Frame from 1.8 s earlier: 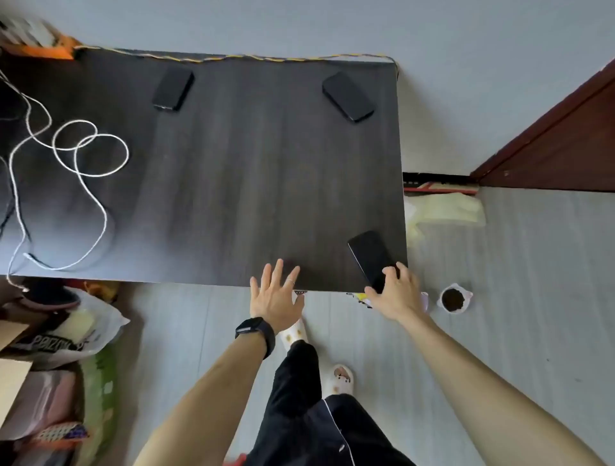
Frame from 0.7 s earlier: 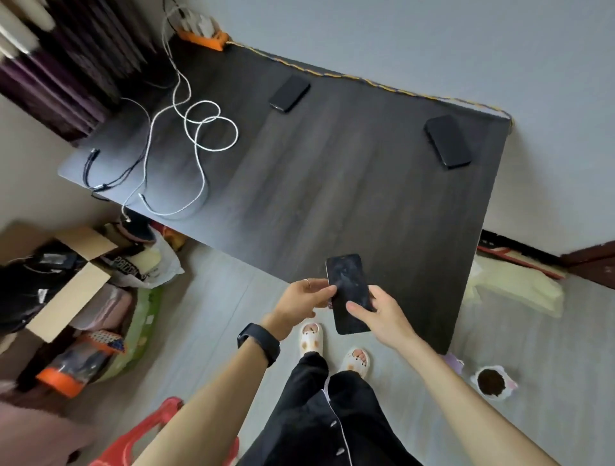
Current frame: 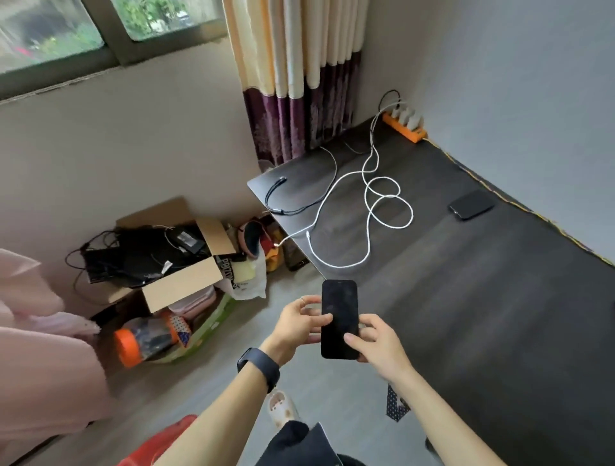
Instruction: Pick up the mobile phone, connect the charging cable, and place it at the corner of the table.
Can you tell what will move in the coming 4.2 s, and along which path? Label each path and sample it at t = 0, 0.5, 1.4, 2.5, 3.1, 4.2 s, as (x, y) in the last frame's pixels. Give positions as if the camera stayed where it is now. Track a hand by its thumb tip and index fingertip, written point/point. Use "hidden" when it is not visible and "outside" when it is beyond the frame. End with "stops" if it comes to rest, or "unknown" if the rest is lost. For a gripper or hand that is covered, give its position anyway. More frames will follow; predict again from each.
black smartphone: (339, 319) (252, 242) (234, 163) (246, 102) (253, 110) (257, 112)
black charging cable: (330, 187) (330, 187) (333, 175) (305, 142) (305, 147) (308, 149)
left hand: (332, 317)/(328, 304) (250, 251)/(248, 241) (229, 177)/(228, 174) (255, 128)/(253, 118) (260, 135)/(259, 124) (262, 130)/(260, 117)
right hand: (347, 338)/(350, 327) (296, 262)/(297, 259) (273, 174)/(285, 184) (268, 132)/(263, 139) (266, 146)/(269, 140) (267, 154)/(272, 156)

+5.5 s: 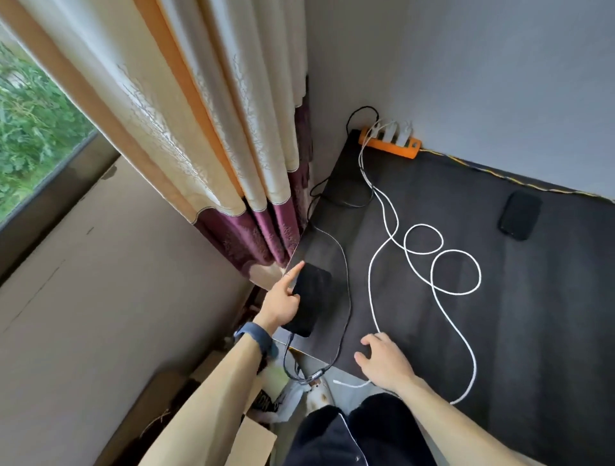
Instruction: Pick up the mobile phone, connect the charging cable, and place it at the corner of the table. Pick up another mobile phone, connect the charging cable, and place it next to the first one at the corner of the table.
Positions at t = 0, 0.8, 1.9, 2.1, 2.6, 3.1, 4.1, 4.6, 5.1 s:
black smartphone: (520, 215) (520, 215) (520, 215) (520, 215) (520, 215) (520, 215) (547, 260) (474, 331) (368, 345)
black charging cable: (348, 283) (332, 281) (329, 267) stops
left hand: (292, 299)/(306, 262) (305, 316)/(287, 273) (310, 318)/(295, 290) (312, 314)/(301, 291) (456, 296)/(454, 273) (533, 256)/(510, 236) (573, 273)/(546, 263) (469, 331)/(457, 305) (357, 352)/(358, 330)
right hand: (357, 352)/(362, 342) (318, 339)/(323, 315) (335, 350)/(334, 322) (346, 345)/(342, 322) (508, 342)/(505, 321) (561, 321)/(572, 302) (578, 290)/(563, 298) (494, 319)/(489, 315) (385, 329)/(381, 323)

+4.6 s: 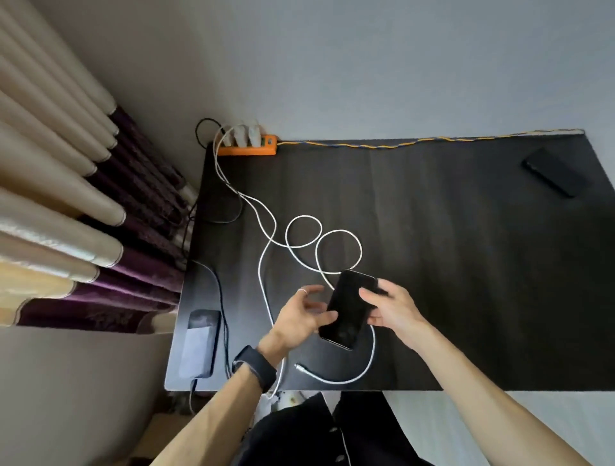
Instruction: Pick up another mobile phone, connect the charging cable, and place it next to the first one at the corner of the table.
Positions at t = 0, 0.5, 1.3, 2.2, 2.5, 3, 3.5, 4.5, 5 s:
black smartphone: (349, 309) (257, 368) (190, 376) (212, 331) (218, 327) (229, 327) (236, 336) (228, 339) (220, 341)
white charging cable: (259, 269) (259, 269) (259, 269) (274, 283) (268, 287) (267, 281) (262, 279) (264, 267) (259, 276)
left hand: (335, 316)/(325, 293) (243, 382)/(246, 355) (183, 396)/(180, 370) (210, 342)/(209, 321) (215, 338)/(214, 315) (227, 337)/(219, 317) (235, 345)/(225, 320) (233, 349)/(213, 312) (222, 352)/(207, 315)
right hand: (359, 293)/(357, 289) (265, 346)/(264, 339) (284, 402)/(261, 389) (286, 370)/(272, 357) (275, 349)/(270, 372) (266, 361)/(258, 373) (255, 367)/(253, 375) (260, 369)/(259, 388) (241, 375)/(240, 390)

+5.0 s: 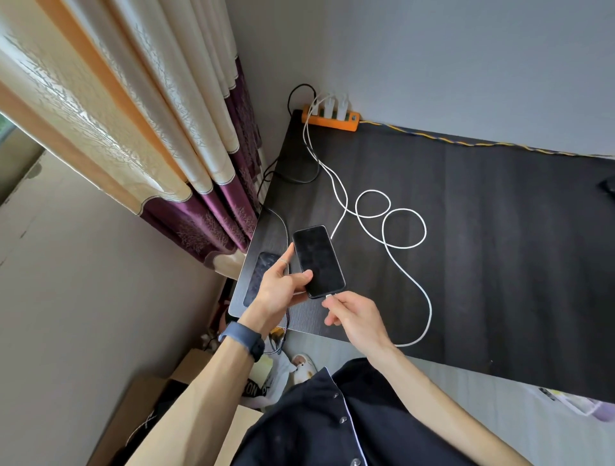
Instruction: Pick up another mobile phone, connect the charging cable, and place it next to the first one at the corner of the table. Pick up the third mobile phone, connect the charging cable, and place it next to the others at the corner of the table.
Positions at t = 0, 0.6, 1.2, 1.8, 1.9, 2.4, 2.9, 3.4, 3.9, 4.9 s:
black smartphone: (319, 261) (302, 299) (311, 293) (309, 290) (309, 290) (307, 290) (308, 285) (307, 291) stops
black smartphone: (609, 187) (609, 187) (609, 187) (609, 187) (609, 187) (609, 187) (609, 187) (609, 187) (609, 187) (593, 255)
white charging cable: (336, 229) (326, 255) (330, 244) stops
left hand: (311, 276)/(298, 244) (291, 306)/(292, 274) (313, 302)/(293, 275) (321, 305)/(291, 277) (321, 305)/(291, 278) (320, 304)/(291, 278) (331, 308)/(318, 285) (505, 291)/(498, 267) outside/(612, 257) outside
right hand: (328, 297)/(323, 311) (333, 320)/(344, 320) (349, 318)/(354, 324) (337, 318)/(342, 324) (337, 319)/(342, 323) (340, 329)/(345, 325) (370, 327)/(365, 317) (553, 333)/(548, 321) outside outside

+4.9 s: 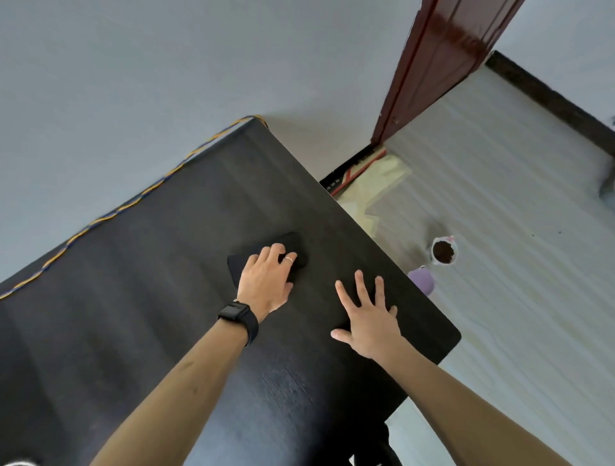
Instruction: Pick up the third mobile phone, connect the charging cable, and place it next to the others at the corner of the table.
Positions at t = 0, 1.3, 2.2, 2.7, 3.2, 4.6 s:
black smartphone: (266, 260) outside outside outside outside outside
white looped charging cable: (17, 462) (17, 462) (17, 462) (17, 462) outside outside
left hand: (292, 283)/(292, 246) outside outside outside outside outside
right hand: (332, 330)/(339, 280) outside outside outside outside outside

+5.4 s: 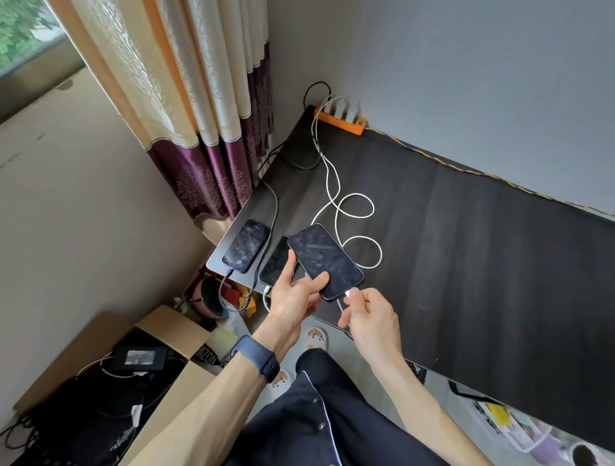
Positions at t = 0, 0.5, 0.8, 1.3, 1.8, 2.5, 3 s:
black smartphone: (326, 261) (341, 265) (351, 278) (340, 287) (336, 275) (324, 274) (323, 274)
white looped charging cable: (341, 242) (348, 238) (377, 255) (382, 233) (383, 238) (378, 240) (378, 240)
left hand: (330, 279)/(297, 252) (337, 281)/(314, 246) (345, 292)/(333, 255) (329, 296)/(329, 265) (347, 301)/(320, 259) (332, 301)/(314, 270) (330, 301)/(313, 269)
right hand: (357, 289)/(349, 306) (345, 315)/(343, 334) (398, 285)/(396, 285) (415, 289)/(412, 290) (397, 305)/(399, 304) (382, 325)/(384, 296) (381, 325)/(383, 295)

